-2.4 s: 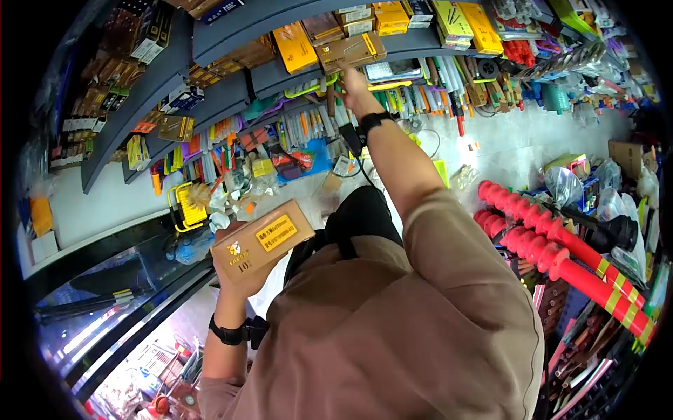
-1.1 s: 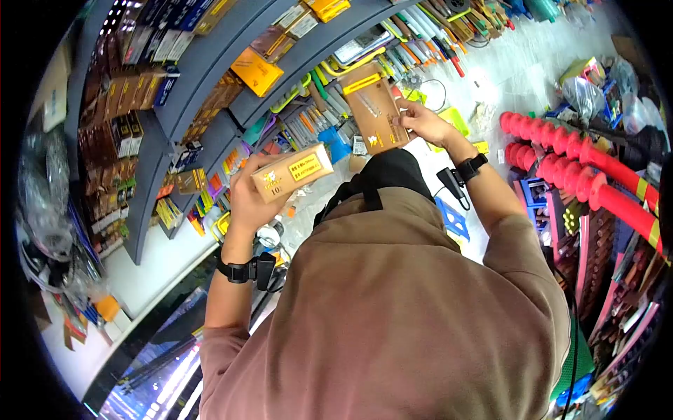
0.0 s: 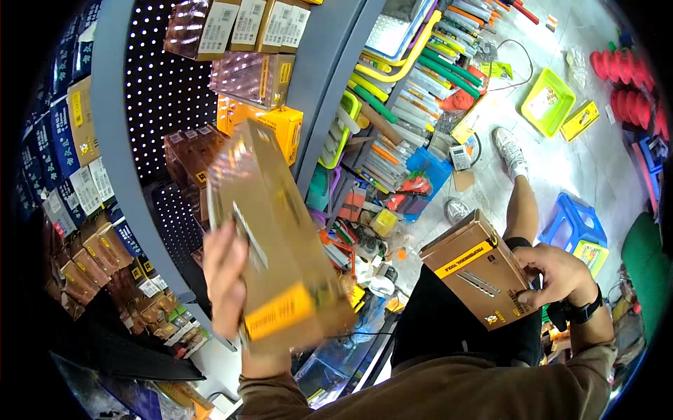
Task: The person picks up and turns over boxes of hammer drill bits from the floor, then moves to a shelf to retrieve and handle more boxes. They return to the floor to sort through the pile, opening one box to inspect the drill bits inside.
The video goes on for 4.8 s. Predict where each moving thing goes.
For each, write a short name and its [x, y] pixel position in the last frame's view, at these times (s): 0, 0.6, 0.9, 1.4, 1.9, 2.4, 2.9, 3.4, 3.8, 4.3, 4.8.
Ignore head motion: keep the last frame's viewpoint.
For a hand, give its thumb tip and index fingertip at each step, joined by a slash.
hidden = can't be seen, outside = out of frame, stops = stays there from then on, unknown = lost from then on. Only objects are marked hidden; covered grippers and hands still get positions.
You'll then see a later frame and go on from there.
brown drill bit box with yellow label: [271, 236] [232, 93] [231, 90] [235, 83] [239, 83] [222, 79] hidden hidden hidden hidden hidden
brown drill bit box with yellow stripe: [480, 271] [499, 236] [461, 164] [337, 56] [322, 50] [281, 76] [281, 76] [281, 76] hidden hidden hidden
left hand: [269, 287]/[238, 276] [250, 106]/[218, 92] [253, 108]/[225, 104] [277, 95]/[219, 86] [277, 103]/[222, 106] [275, 180]/[226, 158] [348, 293]/[347, 283] outside outside outside outside
right hand: [520, 303]/[508, 270] [537, 278]/[522, 239] [513, 221]/[492, 172] [361, 87]/[363, 72] [332, 81]/[351, 62] [478, 125]/[490, 133] [590, 371]/[582, 364] outside/[493, 416] [458, 419]/[459, 415] [465, 418]/[465, 414] outside

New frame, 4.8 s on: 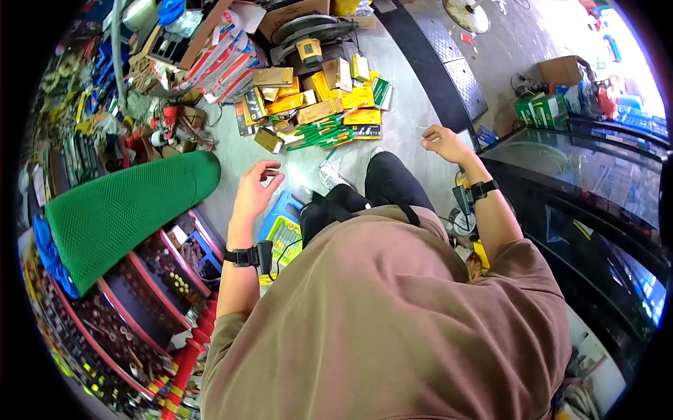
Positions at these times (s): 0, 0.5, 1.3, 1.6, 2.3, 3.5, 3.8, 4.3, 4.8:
taped yellow hammer drill bit box: [356, 98] [356, 98] [356, 101] [355, 104] [361, 95] [361, 93] [366, 93] [364, 115] [364, 116]
left hand: [280, 175]/[278, 164] [307, 113]/[307, 104] [334, 101]/[332, 93] [344, 97]/[339, 91] [341, 99]/[342, 93] [347, 90]/[343, 88] [350, 95]/[346, 88] [353, 109]/[351, 104] [349, 117]/[348, 110]
right hand: [424, 140]/[425, 134] [394, 106]/[396, 101] [370, 102]/[370, 95] [368, 108]/[367, 103] [377, 101]/[379, 94] [379, 97]/[378, 93] [383, 95]/[383, 89] [380, 116]/[386, 111] [375, 112]/[376, 113]

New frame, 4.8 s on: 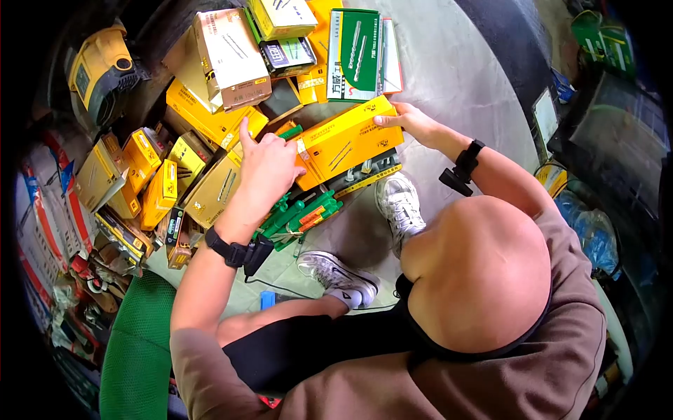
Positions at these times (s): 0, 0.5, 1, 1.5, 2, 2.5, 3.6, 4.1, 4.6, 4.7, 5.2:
taped yellow hammer drill bit box: [345, 142] [352, 137] [354, 146] [244, 152] [253, 161] [255, 172] [242, 195] [267, 400] hidden hidden hidden
yellow hammer drill bit box: [348, 157] [358, 165] [356, 176] [195, 180] [217, 182] [219, 186] [216, 219] [234, 392] hidden hidden hidden
green drill bit box: [354, 55] [354, 55] [356, 56] [343, 55] [340, 54] [356, 92] [239, 181] outside hidden hidden hidden
left hand: [301, 169]/[290, 149] [338, 186]/[340, 118] [337, 185]/[322, 136] [212, 236]/[213, 177] [216, 204]/[228, 165] [214, 206]/[229, 171] [210, 244]/[221, 198] outside/[230, 383] unknown
right hand: [373, 118]/[370, 107] [378, 174]/[372, 123] [364, 60]/[374, 61] [338, 74]/[364, 56] [336, 67]/[344, 52] [373, 127]/[368, 80] [263, 218]/[248, 155] [326, 416]/[313, 382] unknown

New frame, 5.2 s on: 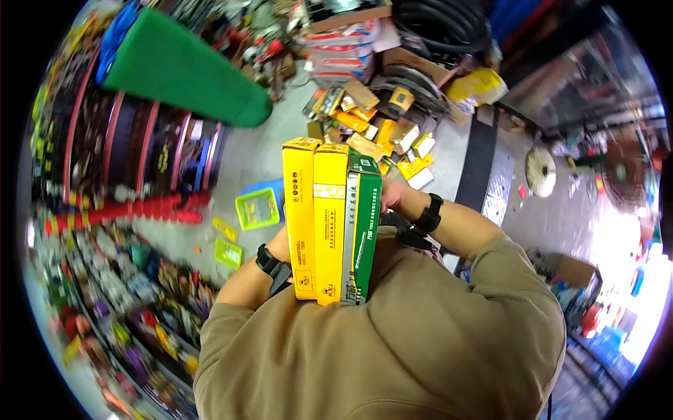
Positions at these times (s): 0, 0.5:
taped yellow hammer drill bit box: [330, 223] [226, 266]
yellow hammer drill bit box: [301, 218] [238, 301]
green drill bit box: [362, 226] [273, 302]
left hand: [318, 209]/[335, 211] [286, 338]/[244, 290]
right hand: [376, 213]/[335, 189] [248, 300]/[236, 257]

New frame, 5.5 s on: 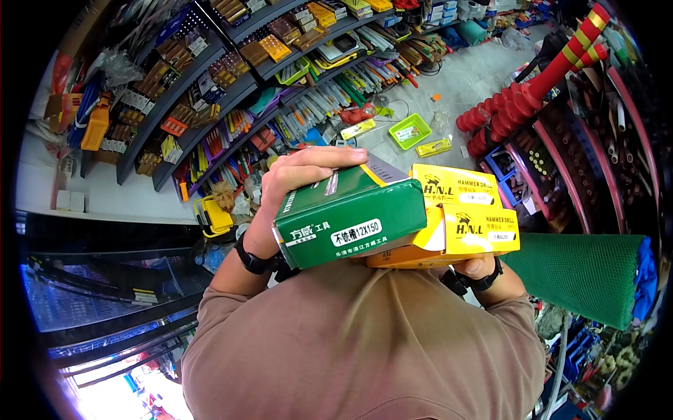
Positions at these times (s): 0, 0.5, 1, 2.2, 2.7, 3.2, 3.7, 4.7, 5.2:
taped yellow hammer drill bit box: hidden hidden [416, 197] [286, 85] [270, 61] [338, 60] [359, 45] [373, 35] [370, 10]
yellow hammer drill bit box: hidden hidden [384, 173] [272, 82] [250, 58] [322, 45] [336, 50] [338, 30] [345, 46]
green drill bit box: [349, 213] [313, 170] [282, 151] [211, 50] [204, 55] stops
left hand: [350, 203]/[333, 170] [286, 160]/[290, 169] [259, 157]/[244, 135] [214, 57]/[201, 46] [240, 97]/[274, 77] [308, 77]/[322, 67] [343, 45]/[342, 51] [362, 56]/[365, 52] [362, 67]/[362, 61]

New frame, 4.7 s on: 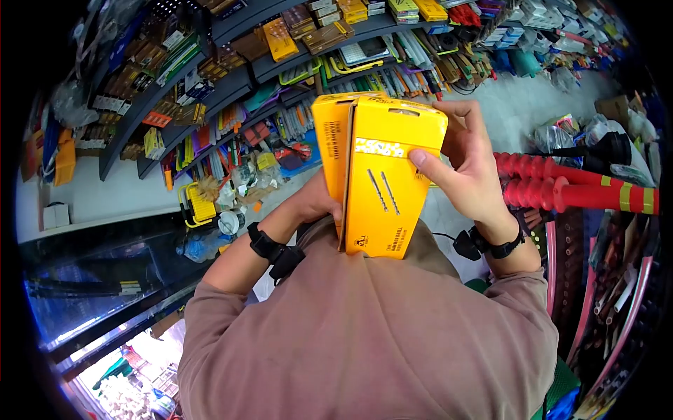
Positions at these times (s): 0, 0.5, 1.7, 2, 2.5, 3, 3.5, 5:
taped yellow hammer drill bit box: [389, 178] [412, 149] [323, 165] [292, 72] [272, 47] [271, 45] [280, 42] [170, 31]
yellow hammer drill bit box: [332, 147] [348, 139] [322, 214] [250, 192] [217, 193] [209, 180] [211, 163] [171, 114]
left hand: [357, 216]/[375, 161] [356, 211]/[367, 170] [319, 222]/[326, 222] [246, 202]/[251, 192] [217, 204]/[223, 191] [208, 193]/[213, 179] [213, 176]/[217, 163] [206, 133]/[212, 110]
right hand: [413, 151]/[433, 106] [416, 220]/[429, 150] [347, 183]/[339, 175] [324, 102]/[319, 88] [282, 76]/[273, 74] [279, 76]/[271, 70] [277, 74]/[271, 69] [161, 113]/[158, 69]

